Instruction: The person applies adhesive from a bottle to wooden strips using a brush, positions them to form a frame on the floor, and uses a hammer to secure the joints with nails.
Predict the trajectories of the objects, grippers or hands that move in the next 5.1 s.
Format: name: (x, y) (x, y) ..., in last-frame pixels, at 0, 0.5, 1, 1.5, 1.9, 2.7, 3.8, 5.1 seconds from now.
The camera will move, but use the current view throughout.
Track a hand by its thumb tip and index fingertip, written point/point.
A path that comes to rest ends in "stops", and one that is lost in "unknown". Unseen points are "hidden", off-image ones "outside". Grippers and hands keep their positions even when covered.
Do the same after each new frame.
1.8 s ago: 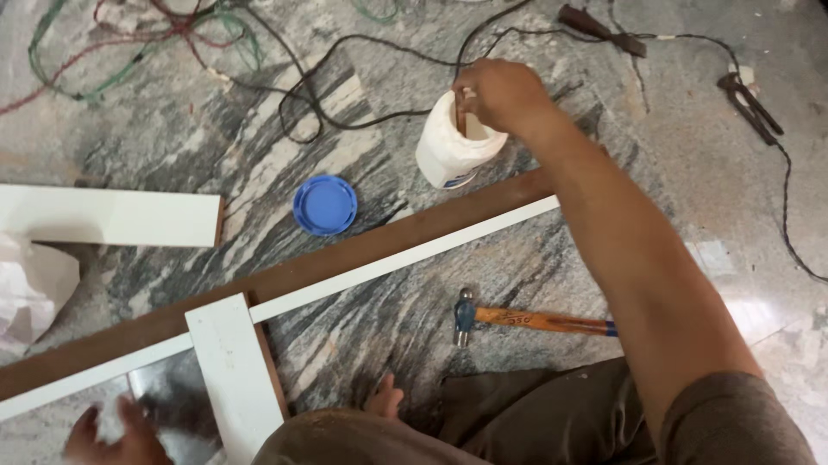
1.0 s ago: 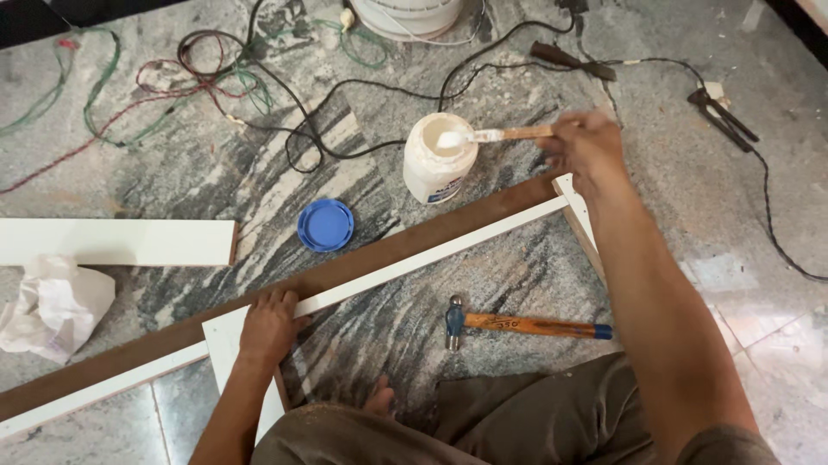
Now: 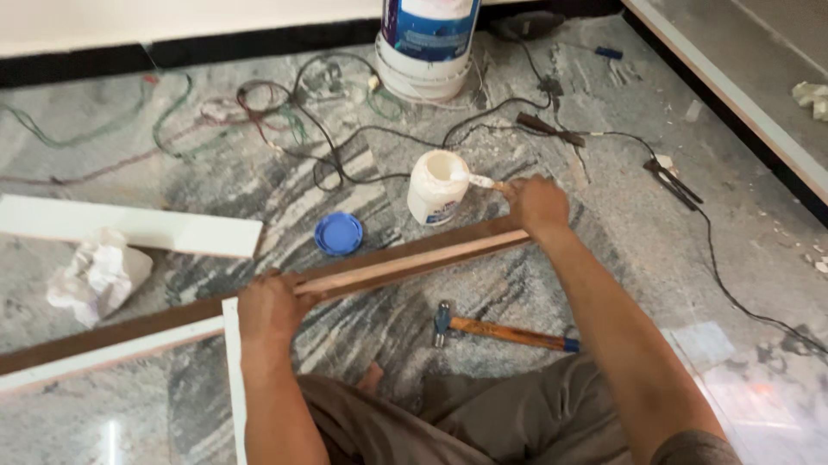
wooden glue applicator stick: (494, 185) (508, 208) (564, 249) (559, 247) (538, 253) (457, 275) (341, 300) (497, 267)
left hand: (322, 294)/(303, 278) (320, 294)/(301, 289) (290, 285)/(275, 290) (287, 287)/(271, 293) (291, 278)/(276, 288) (266, 258)/(277, 277) (219, 268)/(290, 281) (213, 273)/(268, 290)
right hand: (505, 195)/(509, 191) (533, 225)/(534, 221) (570, 258)/(573, 255) (566, 259)/(573, 255) (547, 271)/(552, 262) (488, 298)/(483, 290) (385, 325)/(374, 311) (511, 300)/(511, 293)

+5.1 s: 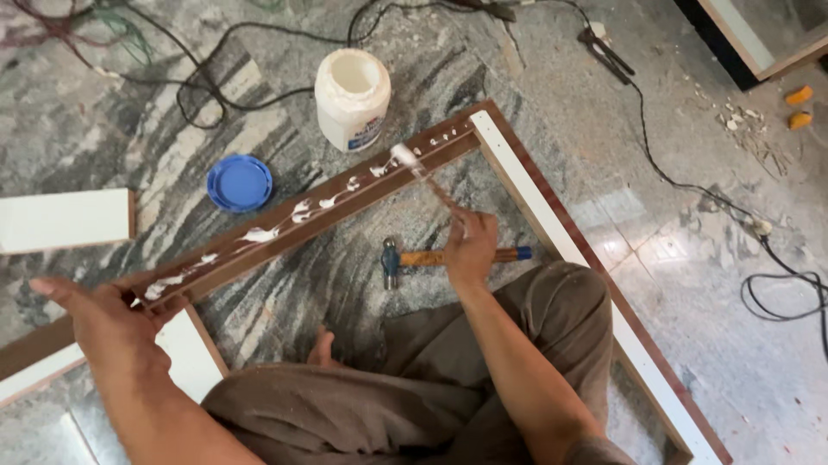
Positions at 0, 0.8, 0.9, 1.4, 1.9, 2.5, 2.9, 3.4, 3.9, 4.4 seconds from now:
wooden glue applicator stick: (433, 187) (457, 176) (457, 178) (478, 161) (476, 166) (456, 177) (437, 192) (381, 213) (383, 218) (371, 222)
left hand: (40, 286)/(150, 278) (41, 287)/(144, 282) (41, 289)/(143, 282) (46, 287)/(136, 286) (42, 290)/(136, 286) (47, 280)/(140, 282) (50, 279)/(146, 283) (54, 274)/(148, 276) (56, 269)/(154, 273) (46, 272)/(141, 276)
right hand: (454, 221)/(452, 214) (461, 205)/(464, 196) (464, 198)/(469, 189) (479, 180)/(483, 175) (474, 189)/(477, 180) (462, 207)/(470, 190) (449, 227)/(446, 204) (406, 256)/(401, 237) (400, 260)/(397, 244) (394, 255)/(389, 242)

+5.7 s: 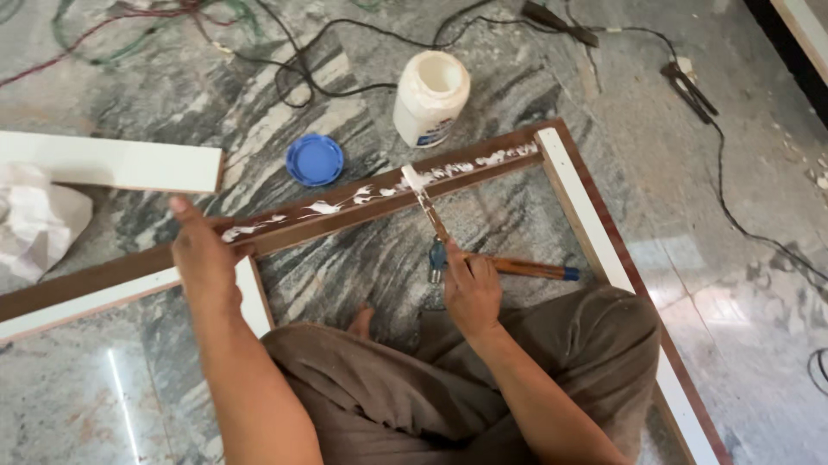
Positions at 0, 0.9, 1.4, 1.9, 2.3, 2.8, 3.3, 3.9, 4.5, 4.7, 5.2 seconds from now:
wooden glue applicator stick: (431, 212) (495, 131) (476, 87) stops
narrow wooden strip with white face: (383, 192) (377, 194) (374, 199) (366, 202) (373, 203) (414, 189) (398, 210) (389, 218) stops
left hand: (171, 202)/(233, 221) (188, 195)/(238, 214) (178, 209)/(223, 223) (212, 227)/(213, 217) (225, 231)/(217, 216) (255, 255)/(241, 231) (254, 276)/(247, 259) (242, 275)/(233, 259) (246, 273)/(239, 253) (245, 270)/(238, 250) (244, 274)/(225, 261)
right hand: (452, 264)/(450, 240) (522, 176)/(523, 156) (497, 109)/(495, 83) (522, 131)/(523, 129) (454, 191)/(452, 179) (455, 187)/(455, 167) (446, 204)/(444, 184) (439, 212)/(437, 195) (542, 181)/(529, 155) (545, 174)/(533, 151) (539, 159)/(533, 154)

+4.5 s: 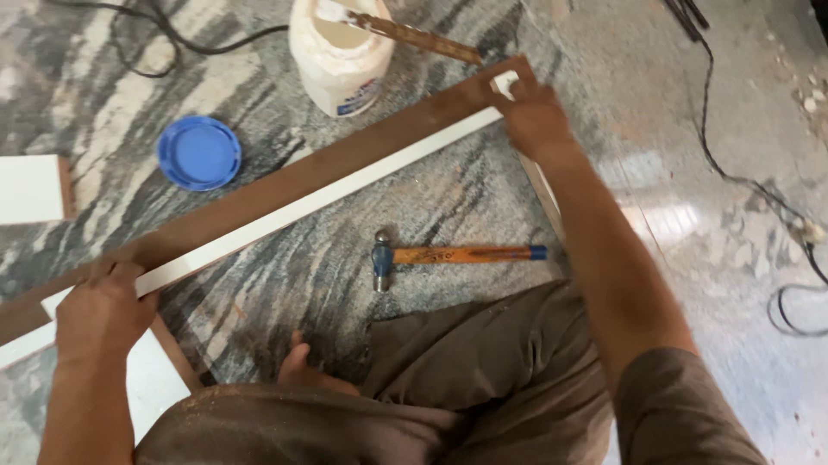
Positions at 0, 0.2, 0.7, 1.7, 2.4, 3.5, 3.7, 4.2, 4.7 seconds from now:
narrow wooden strip with white face: (323, 198) (326, 193) (323, 196) (323, 196) (321, 198) (320, 197) (298, 182) outside (381, 133)
left hand: (153, 292)/(136, 270) (149, 290)/(132, 269) (150, 295)/(120, 284) (149, 294)/(126, 276) (354, 200)/(340, 179) (362, 181)/(354, 160) (362, 170)/(356, 143) (363, 100)/(353, 58) (369, 130)/(368, 131)
right hand: (503, 133)/(486, 100) (506, 124)/(491, 95) (498, 106)/(491, 99) (497, 103)/(491, 98) (494, 98)/(487, 93) (569, 141)/(604, 78) (582, 150)/(621, 104) (459, 221)/(480, 209) (467, 142)/(469, 137)

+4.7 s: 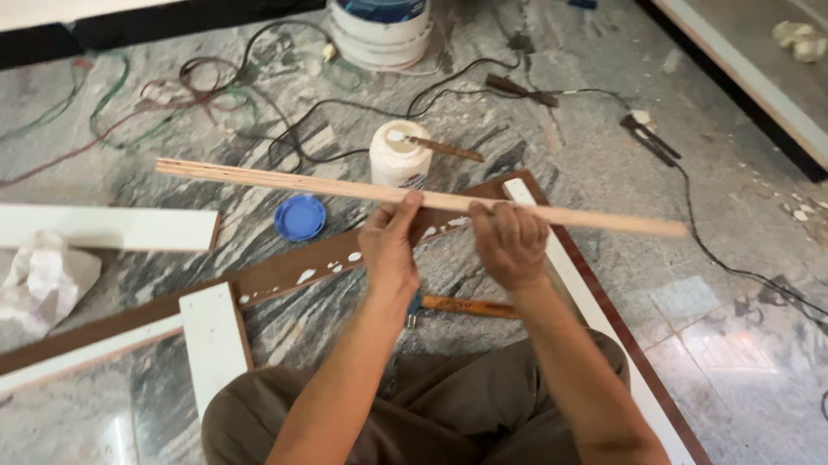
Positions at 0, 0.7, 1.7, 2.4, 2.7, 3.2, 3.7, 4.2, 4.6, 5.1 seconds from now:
narrow wooden strip with white face: (420, 199) (408, 236) (379, 266) (382, 265) (387, 264) (387, 260) (383, 261) (380, 260) (391, 252) (386, 251)
left hand: (413, 196)/(413, 201) (280, 286)/(281, 263) (229, 327)/(226, 307) (231, 329)/(225, 305) (231, 328)/(228, 305) (233, 320)/(230, 304) (236, 319)/(230, 308) (237, 319)/(232, 302) (236, 309)/(227, 278) (222, 273)/(198, 255)
right hand: (474, 208)/(473, 201) (442, 230)/(436, 215) (419, 259)/(410, 246) (520, 211)/(507, 198) (510, 205)/(504, 196) (510, 211)/(502, 197) (506, 195)/(502, 189) (506, 196)/(504, 191) (507, 215)/(501, 184) (416, 214)/(427, 198)

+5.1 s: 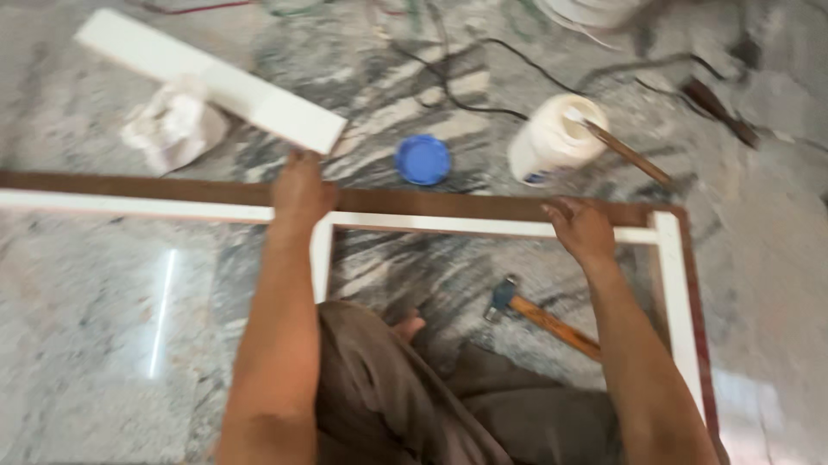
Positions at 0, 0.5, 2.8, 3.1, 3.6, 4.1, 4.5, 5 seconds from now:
ball-peen hammer with wooden handle: (554, 325) (554, 325) (554, 325) (554, 325) (572, 322) (630, 319) outside (825, 314)
small metal nails: hidden hidden hidden hidden (440, 278) (458, 253) (474, 230) (645, 237)
left hand: (333, 182)/(318, 154) (168, 72)/(154, 67) (461, 265)/(462, 253) (470, 266)/(477, 265) (437, 251)/(438, 248) (444, 259)/(442, 259) (476, 235)/(481, 226) (660, 236)/(655, 230)
right hand: (544, 202)/(560, 190) (533, 159)/(551, 160) (552, 286)/(566, 254) (570, 315)/(583, 280) (553, 321)/(555, 305) (597, 311)/(608, 295) (812, 338)/outside (776, 329)/(771, 324)

